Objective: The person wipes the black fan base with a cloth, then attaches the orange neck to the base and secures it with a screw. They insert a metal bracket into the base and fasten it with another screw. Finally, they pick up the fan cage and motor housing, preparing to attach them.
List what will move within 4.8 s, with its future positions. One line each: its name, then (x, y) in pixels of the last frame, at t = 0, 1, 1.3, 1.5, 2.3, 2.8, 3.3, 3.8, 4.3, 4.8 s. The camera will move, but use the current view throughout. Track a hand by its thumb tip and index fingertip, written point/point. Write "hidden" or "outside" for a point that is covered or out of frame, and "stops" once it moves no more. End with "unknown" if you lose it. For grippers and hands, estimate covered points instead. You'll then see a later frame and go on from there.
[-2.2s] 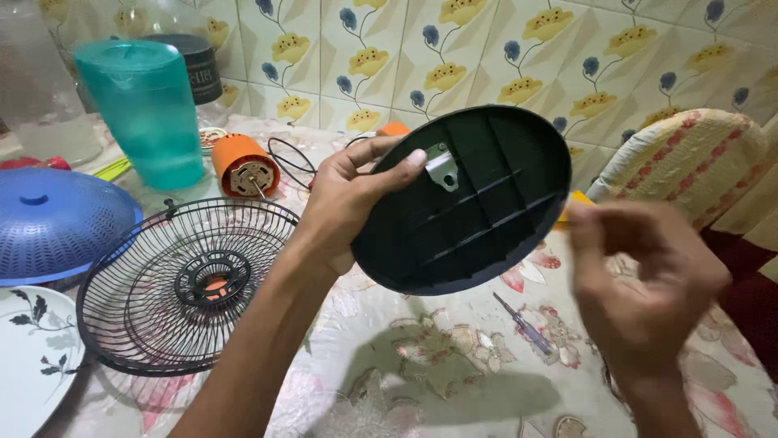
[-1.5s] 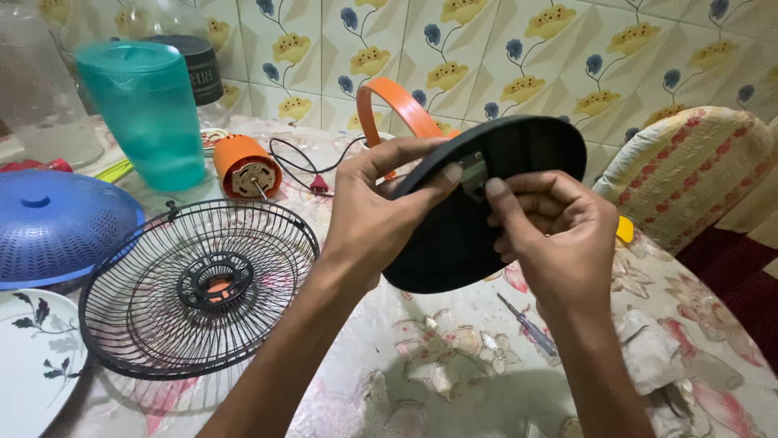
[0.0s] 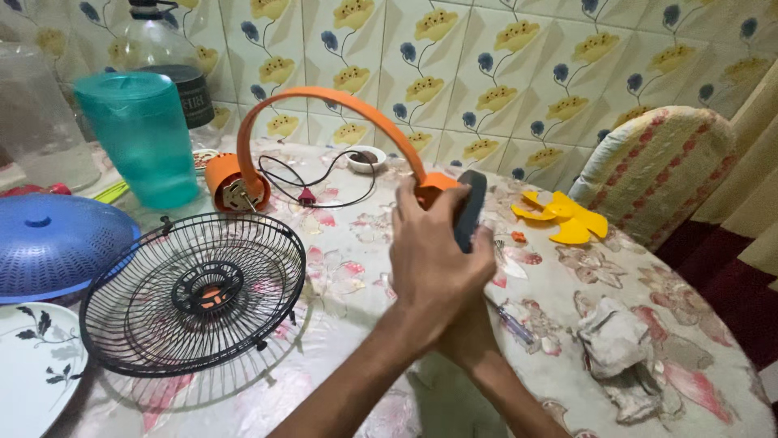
black fan base with curved orange neck: (459, 207) (407, 259) (398, 254) (393, 251) (389, 253) (378, 256) (385, 254) (382, 250) (389, 250) (389, 250)
black wire fan cage with open ring hub: (202, 290) (202, 290) (202, 290) (202, 290) (202, 290) (202, 290) (202, 290) (205, 286) (191, 249) (340, 224)
left hand: (482, 234)/(458, 189) (409, 262)/(397, 250) (409, 257)/(393, 246) (410, 253)/(389, 251) (403, 274)/(386, 263) (408, 320)/(394, 282) (138, 275)/(96, 251) (98, 276)/(68, 293) (53, 203)/(37, 222) (243, 132)/(210, 145)
right hand: (399, 302)/(419, 253) (435, 271)/(430, 266) (428, 268)/(454, 268) (422, 265)/(452, 242) (420, 262)/(439, 251) (422, 260)/(436, 251) (423, 258)/(436, 246) (423, 259)/(435, 247) (420, 258)/(432, 246) (447, 147)/(459, 124)

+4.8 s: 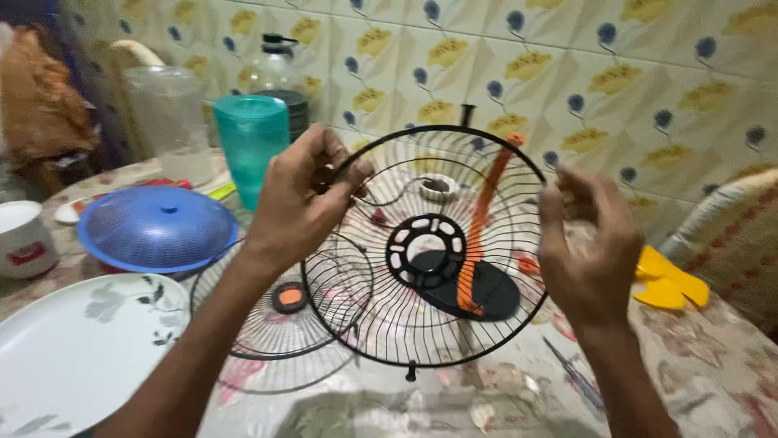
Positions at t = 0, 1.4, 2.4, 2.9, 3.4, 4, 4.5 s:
black wire fan cage with open ring hub: (425, 249) (443, 190) (500, 222) (527, 226) (528, 237) (523, 247) (448, 254)
left hand: (370, 161)/(341, 169) (376, 261)/(375, 245) (356, 293)/(393, 296) (405, 298)/(418, 289) (406, 299)/(418, 290) (438, 316)/(436, 320) (352, 294)/(358, 294)
right hand: (547, 193)/(561, 173) (579, 158)/(569, 150) (604, 157)/(597, 143) (625, 174)/(612, 160) (620, 192)/(603, 171) (608, 180)/(597, 153) (536, 195)/(521, 189)

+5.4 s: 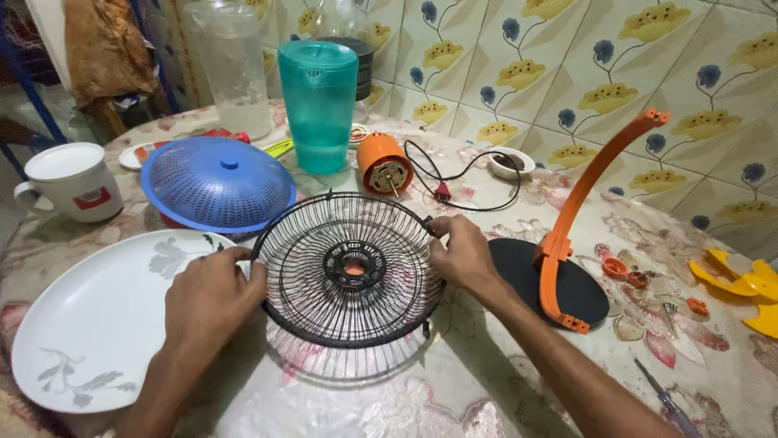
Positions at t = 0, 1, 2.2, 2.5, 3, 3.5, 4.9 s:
black fan base with curved orange neck: (547, 277) (547, 277) (547, 277) (547, 277) (548, 271) (571, 305) (618, 314)
black wire fan cage with open ring hub: (353, 266) (351, 270) (395, 264) stops
orange fan motor housing with cord: (384, 165) (393, 159) (583, 173) (578, 162) (540, 134) (549, 118) (532, 113)
left hand: (259, 268)/(250, 261) (254, 286)/(237, 260) (577, 223)/(586, 122) (578, 207)/(554, 113) (566, 174)/(513, 107) (586, 161)/(544, 105) (558, 132)/(517, 102)
right hand: (432, 242)/(433, 226) (372, 163)/(428, 160) (554, 193)/(598, 150) (578, 167)/(622, 111) (547, 247)/(584, 238) (566, 287)/(575, 265) (622, 294)/(622, 295)

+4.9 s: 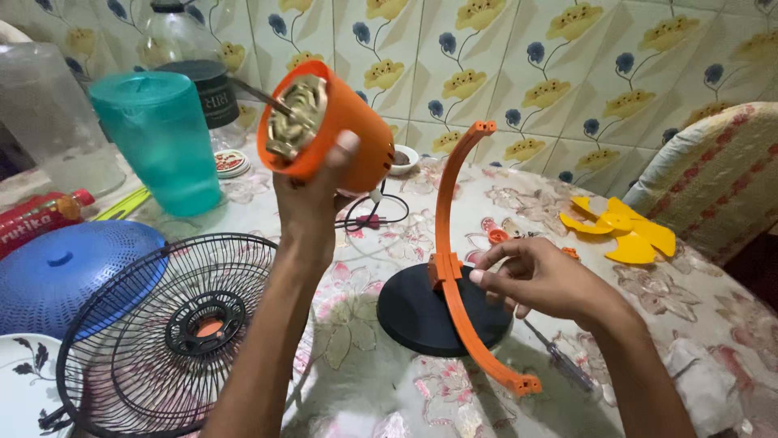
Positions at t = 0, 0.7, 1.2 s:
orange fan motor housing with cord: (326, 129) (454, 226) (456, 232)
left hand: (352, 144)/(326, 116) (466, 273)/(449, 170) (447, 277)/(465, 181)
right hand: (474, 278)/(481, 277) (552, 194)/(469, 200) (485, 229)/(460, 224)

